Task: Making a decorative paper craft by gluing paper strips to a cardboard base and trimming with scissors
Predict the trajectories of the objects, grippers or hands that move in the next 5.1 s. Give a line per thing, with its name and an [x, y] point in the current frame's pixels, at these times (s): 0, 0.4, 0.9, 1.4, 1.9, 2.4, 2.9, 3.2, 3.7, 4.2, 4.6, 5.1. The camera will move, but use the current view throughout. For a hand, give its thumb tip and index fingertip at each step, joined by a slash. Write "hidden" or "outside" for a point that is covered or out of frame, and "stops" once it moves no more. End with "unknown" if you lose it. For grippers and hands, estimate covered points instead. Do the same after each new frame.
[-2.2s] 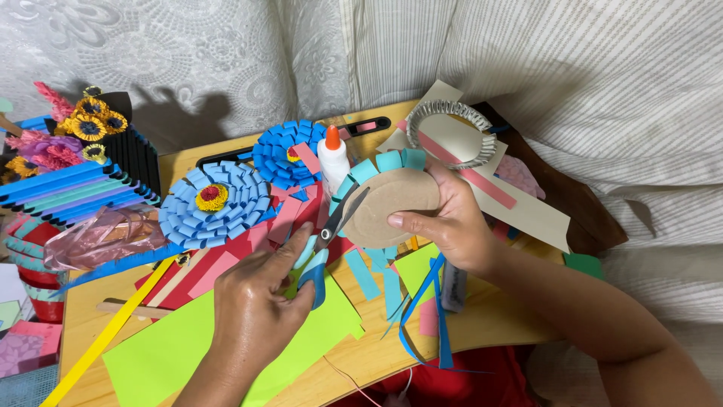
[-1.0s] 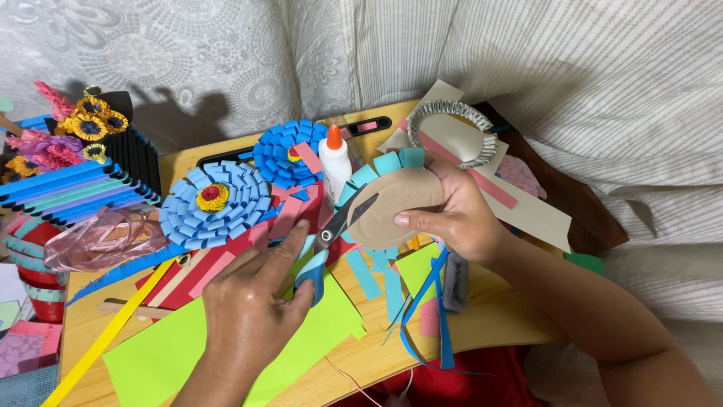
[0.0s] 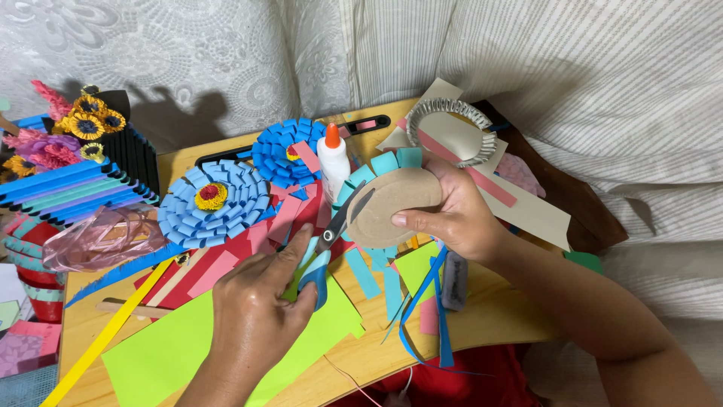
cardboard disc with teal paper loops: [392, 203] [392, 203] [391, 206] [391, 206] [392, 207] [390, 210] [393, 210] [395, 210] [404, 213] [408, 209] [408, 202] [401, 209]
left hand: [308, 280]/[306, 229] [310, 276]/[305, 228] [300, 272]/[301, 224] [303, 279]/[305, 226] [295, 271]/[299, 223] [298, 272]/[298, 225] [292, 269]/[295, 223] [289, 268]/[293, 223] [297, 263]/[295, 225] [291, 277]/[294, 226] [286, 280]/[289, 227] [291, 290]/[297, 231]
right hand: [394, 218]/[388, 162] [394, 217]/[387, 157] [392, 221]/[382, 154] [392, 221]/[382, 155] [391, 223]/[385, 152] [391, 224]/[383, 152] [395, 226]/[383, 153] [397, 225]/[382, 156] [407, 228]/[385, 157] [411, 223]/[390, 154] [409, 217]/[394, 144] [403, 224]/[397, 135]

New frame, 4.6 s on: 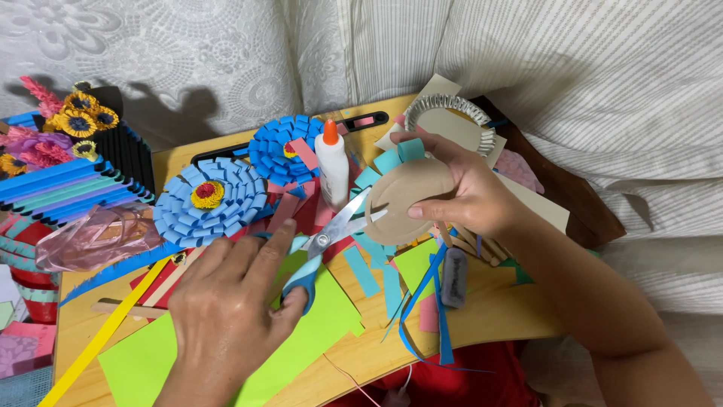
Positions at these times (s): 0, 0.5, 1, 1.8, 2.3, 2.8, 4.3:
blue-handled scissors: [319, 244] [322, 249] [323, 260] [322, 257] [321, 249] [325, 244] [329, 246]
cardboard disc with teal paper loops: [408, 198] [401, 205] [396, 219] [401, 220] [401, 207] [391, 211] [387, 216]
left hand: [286, 276]/[288, 223] [291, 286]/[297, 227] [291, 309]/[313, 245] [288, 296]/[302, 234] [291, 290]/[297, 230] [300, 285]/[300, 229] [309, 290]/[308, 233]
right hand: [409, 213]/[393, 140] [403, 220]/[397, 130] [405, 232]/[386, 162] [408, 233]/[382, 164] [405, 220]/[390, 149] [393, 225]/[383, 155] [388, 232]/[380, 158]

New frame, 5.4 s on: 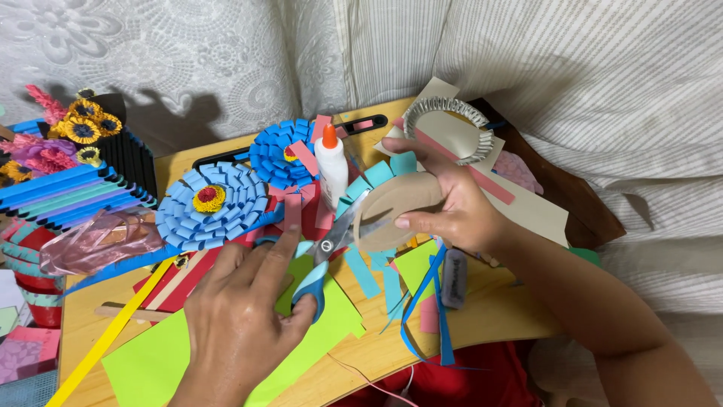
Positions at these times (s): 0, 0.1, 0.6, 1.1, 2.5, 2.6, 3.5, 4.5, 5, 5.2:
cardboard disc with teal paper loops: [396, 207] [397, 209] [398, 224] [387, 227] [388, 225] [389, 225] [392, 226] [393, 226] [395, 233] [397, 238]
left hand: [298, 290]/[295, 226] [294, 286]/[295, 212] [288, 294]/[294, 231] [301, 300]/[301, 236] [309, 300]/[305, 244] [309, 300]/[305, 244] [305, 303]/[305, 245] [305, 300]/[306, 241] [294, 293]/[298, 230] [294, 296]/[299, 233]
right hand: [395, 219]/[384, 147] [397, 224]/[386, 150] [401, 239]/[374, 166] [389, 244]/[369, 169] [389, 240]/[371, 165] [390, 240]/[373, 164] [393, 239]/[372, 165] [393, 241]/[366, 164] [400, 248]/[366, 169] [403, 252]/[365, 176]

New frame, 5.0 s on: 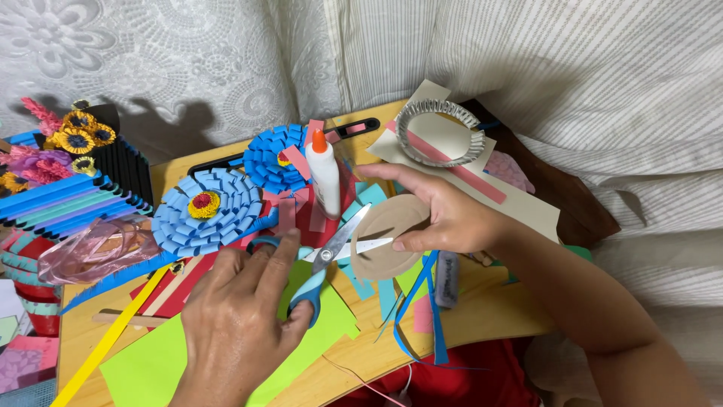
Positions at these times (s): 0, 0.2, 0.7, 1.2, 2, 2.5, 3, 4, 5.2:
blue-handled scissors: [323, 259] [323, 261] [327, 264] [329, 262] [331, 261] [331, 262] [320, 243] [327, 247] [330, 249]
cardboard disc with teal paper loops: [389, 233] [390, 238] [387, 239] [385, 238] [386, 236] [388, 237] [380, 204] [387, 212] [391, 218]
left hand: [290, 294]/[293, 232] [291, 298]/[294, 235] [298, 301]/[300, 241] [305, 306]/[305, 243] [310, 305]/[308, 247] [306, 307]/[307, 249] [308, 287]/[305, 235] [314, 291]/[305, 234] [314, 292]/[307, 238]
right hand: [393, 247]/[359, 171] [396, 251]/[358, 178] [395, 254]/[358, 179] [388, 252]/[356, 177] [388, 249]/[356, 175] [388, 246]/[358, 167] [393, 226]/[391, 124] [388, 226]/[385, 133] [392, 230]/[387, 138]

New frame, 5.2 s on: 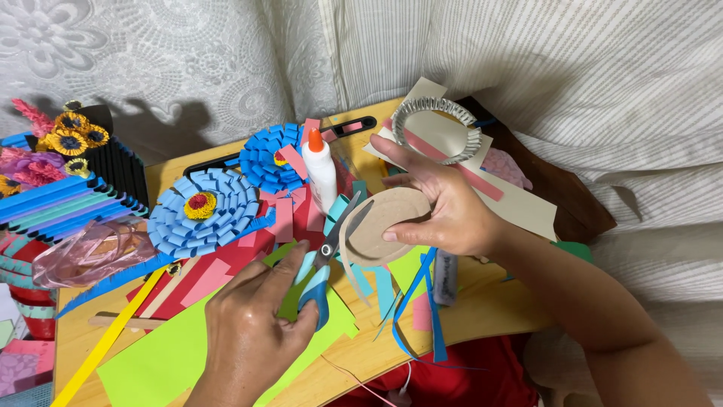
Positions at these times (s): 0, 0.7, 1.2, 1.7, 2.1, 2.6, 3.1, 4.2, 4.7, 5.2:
blue-handled scissors: [323, 256] [325, 253] [323, 255] [315, 253] [311, 252] [313, 251] [317, 255] [295, 243] [297, 243] [301, 243]
cardboard disc with teal paper loops: [384, 224] [383, 227] [382, 228] [372, 225] [367, 227] [372, 224] [375, 229] [363, 195] [365, 198] [367, 204]
left hand: [308, 300]/[300, 244] [310, 299]/[302, 242] [306, 301]/[300, 244] [300, 300]/[293, 242] [298, 298]/[292, 241] [296, 298]/[292, 244] [297, 302]/[295, 244] [290, 283]/[284, 226] [284, 287]/[281, 226] [290, 290]/[282, 227]
right hand: [385, 235]/[379, 142] [381, 238]/[372, 145] [383, 237]/[362, 142] [374, 236]/[346, 145] [366, 237]/[330, 147] [373, 230]/[333, 143] [380, 237]/[324, 153] [382, 219]/[390, 107] [370, 204]/[387, 109] [369, 207]/[376, 114]

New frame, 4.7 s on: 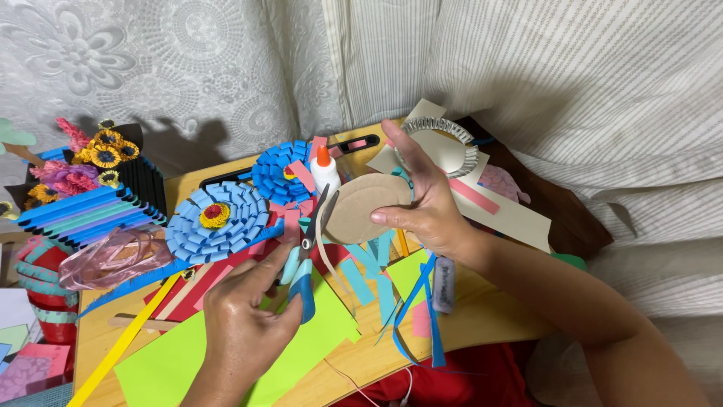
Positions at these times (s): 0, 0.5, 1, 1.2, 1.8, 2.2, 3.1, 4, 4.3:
blue-handled scissors: [305, 249] [308, 250] [310, 251] [310, 251] [311, 251] [314, 254] [316, 256] [319, 257] [322, 259]
cardboard disc with teal paper loops: [368, 208] [370, 213] [369, 213] [371, 212] [370, 217] [368, 223] [372, 224] [377, 226] [376, 230]
left hand: [292, 290]/[291, 233] [297, 294]/[291, 234] [300, 293]/[293, 236] [299, 293]/[295, 239] [302, 292]/[296, 238] [306, 292]/[296, 237] [305, 296]/[302, 249] [307, 298]/[304, 252] [307, 302]/[305, 250]
right hand: [373, 214]/[389, 128] [372, 217]/[379, 132] [373, 218]/[379, 132] [377, 216]/[380, 131] [372, 220]/[373, 137] [371, 226]/[367, 144] [375, 227]/[366, 144] [378, 228]/[364, 147] [374, 234]/[356, 152]

